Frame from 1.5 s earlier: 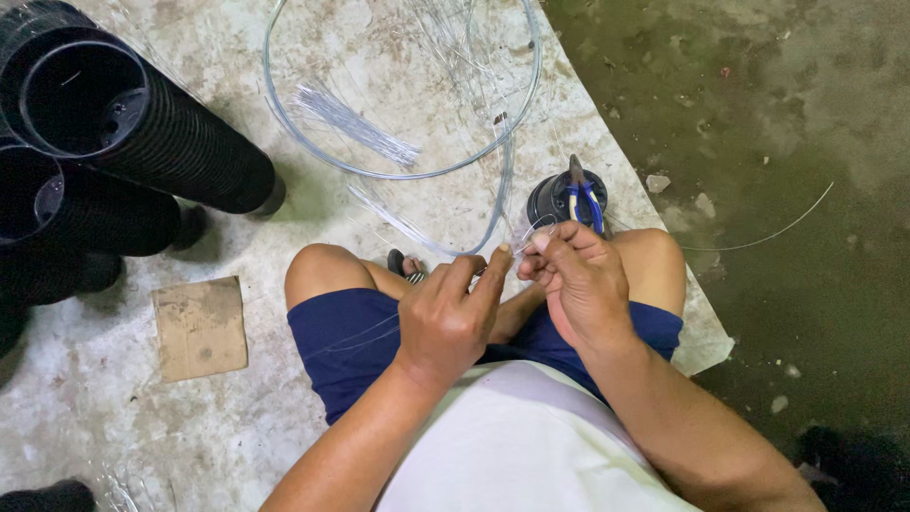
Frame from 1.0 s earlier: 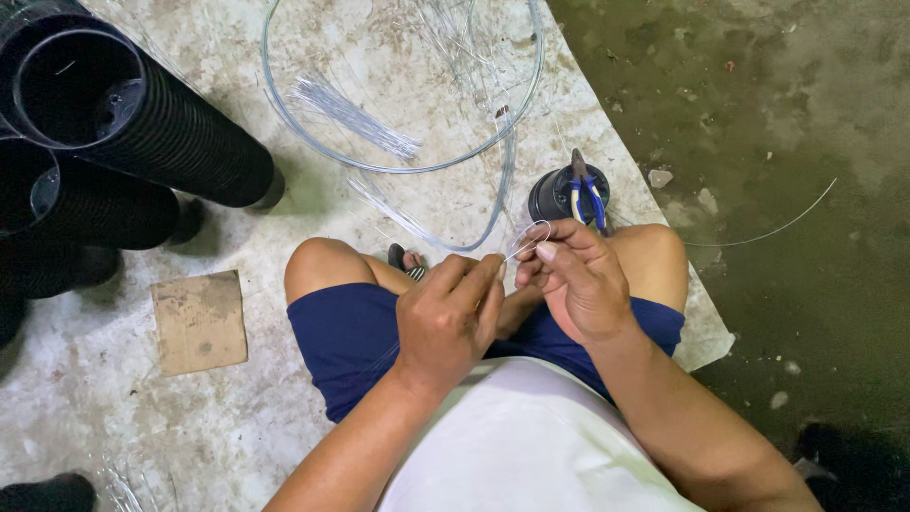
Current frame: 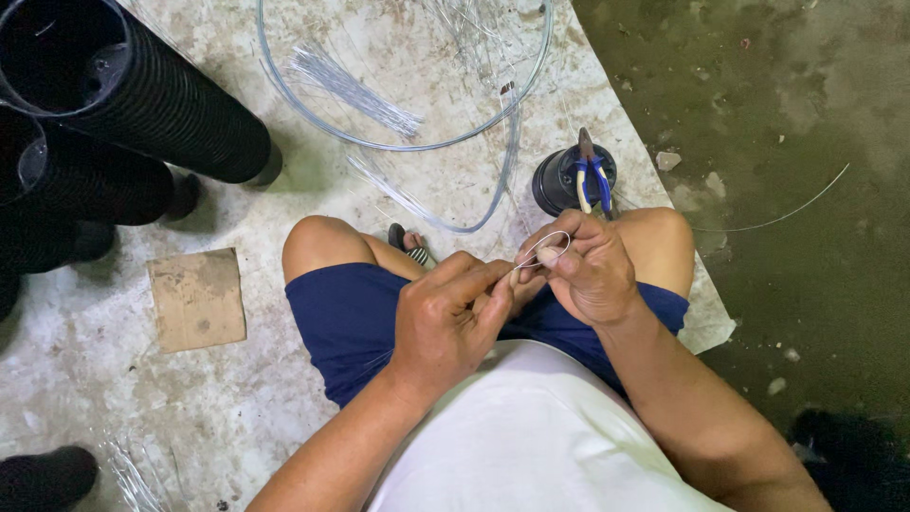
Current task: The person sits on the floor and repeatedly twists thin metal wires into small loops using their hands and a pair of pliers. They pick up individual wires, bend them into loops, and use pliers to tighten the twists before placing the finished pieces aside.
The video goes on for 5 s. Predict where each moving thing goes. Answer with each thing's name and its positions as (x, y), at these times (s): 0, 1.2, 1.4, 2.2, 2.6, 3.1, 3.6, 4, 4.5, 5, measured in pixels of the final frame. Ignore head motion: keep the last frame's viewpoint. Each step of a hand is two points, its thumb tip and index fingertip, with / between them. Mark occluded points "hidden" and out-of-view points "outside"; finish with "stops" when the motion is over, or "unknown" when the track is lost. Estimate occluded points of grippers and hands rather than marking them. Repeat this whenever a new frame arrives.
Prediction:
thin wire bundle with looped end: (516, 266) (507, 268) (512, 269) (515, 272) (531, 296) (504, 267) (519, 291) (520, 294) (507, 278) (507, 276)
left hand: (509, 281)/(511, 266) (498, 265)/(497, 253) (509, 281)/(508, 269) (510, 273)/(510, 263) (518, 310)/(534, 286) (494, 272)/(497, 254) (507, 303)/(519, 282) (508, 307)/(514, 292) (498, 296)/(502, 269) (495, 289)/(497, 274)
right hand: (555, 255)/(552, 252) (522, 280)/(519, 270) (529, 282)/(527, 274) (534, 284)/(537, 281) (545, 280)/(543, 280) (520, 275)/(511, 273) (529, 280)/(525, 283) (535, 283)/(529, 292) (527, 287)/(519, 291) (533, 303)/(544, 266)

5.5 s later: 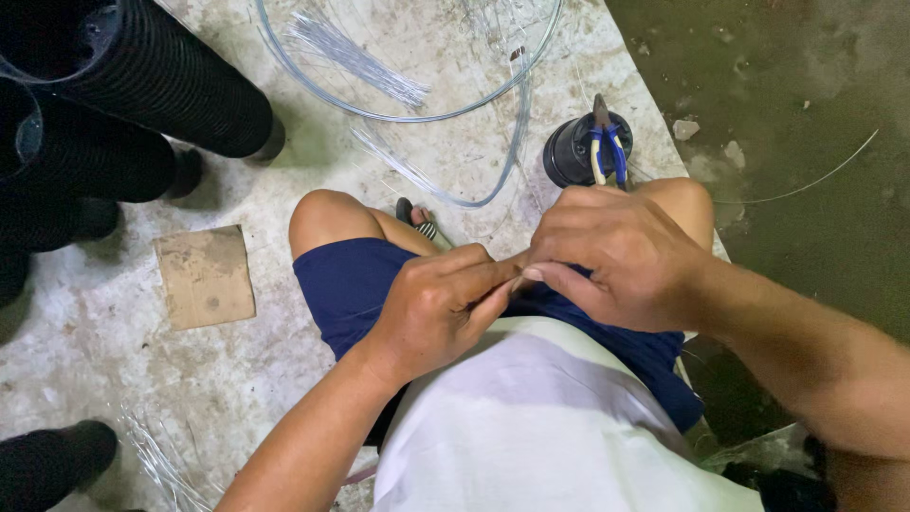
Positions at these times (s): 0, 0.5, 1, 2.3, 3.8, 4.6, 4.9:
thin wire bundle with looped end: (520, 274) (528, 277) (517, 269) (523, 280) (489, 214) (491, 191) (477, 169)
blue and cream handled pliers: (604, 134) (604, 134) (604, 134) (604, 134) (604, 134) (601, 141) (570, 164)
left hand: (510, 288)/(518, 267) (513, 303)/(520, 281) (511, 286)/(509, 268) (509, 296)/(512, 283) (497, 224)/(495, 215) (473, 220)/(478, 199) (449, 210)/(436, 196)
right hand: (537, 275)/(539, 267) (532, 266)/(533, 279) (526, 275)/(535, 260) (544, 290)/(528, 277) (506, 243)/(492, 223) (593, 171)/(624, 149) (571, 181)/(589, 168)

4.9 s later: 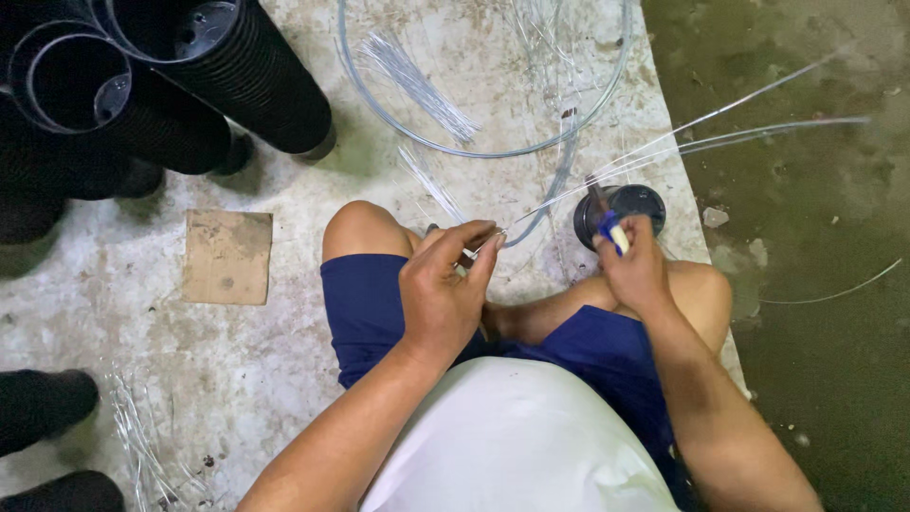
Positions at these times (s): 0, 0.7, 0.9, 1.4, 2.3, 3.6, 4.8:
thin wire bundle with looped end: (533, 212) (538, 240) (533, 241) (530, 241) (537, 241) (533, 255) (523, 246)
blue and cream handled pliers: (609, 223) (560, 305) (561, 308) (561, 307) (558, 309) (563, 310) (553, 305)
left hand: (497, 243)/(489, 228) (510, 267)/(505, 253) (511, 268)/(508, 254) (513, 269)/(509, 261) (514, 260)/(521, 264) (513, 259)/(526, 268) (520, 284)/(512, 254)
right hand: (601, 238)/(620, 230) (550, 323)/(548, 306) (550, 320)/(555, 310) (551, 323)/(547, 308) (546, 319)/(550, 309) (553, 314)/(558, 295) (546, 324)/(536, 314)

